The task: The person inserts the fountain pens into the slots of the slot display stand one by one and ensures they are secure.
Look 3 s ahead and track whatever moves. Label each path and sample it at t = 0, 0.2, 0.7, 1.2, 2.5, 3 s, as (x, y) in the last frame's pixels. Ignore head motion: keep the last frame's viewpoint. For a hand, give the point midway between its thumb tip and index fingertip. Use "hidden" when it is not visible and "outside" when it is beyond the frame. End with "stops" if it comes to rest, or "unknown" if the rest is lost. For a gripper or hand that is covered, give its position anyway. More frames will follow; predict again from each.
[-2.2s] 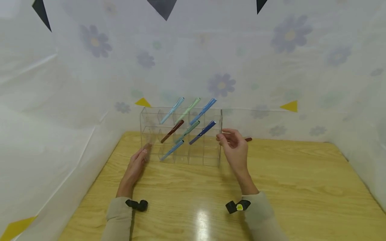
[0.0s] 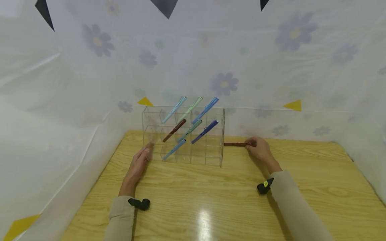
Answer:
dark red fountain pen: (238, 145) (238, 144) (239, 143) (243, 138) (218, 134) (200, 139)
right hand: (248, 144) (248, 145) (252, 139) (259, 130) (234, 123) (214, 129)

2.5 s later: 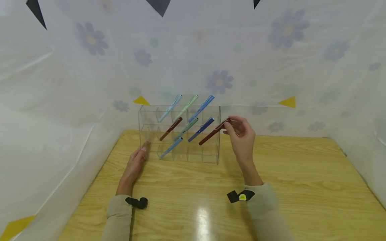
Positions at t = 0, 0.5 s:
dark red fountain pen: (214, 132) (197, 137)
right hand: (230, 121) (210, 127)

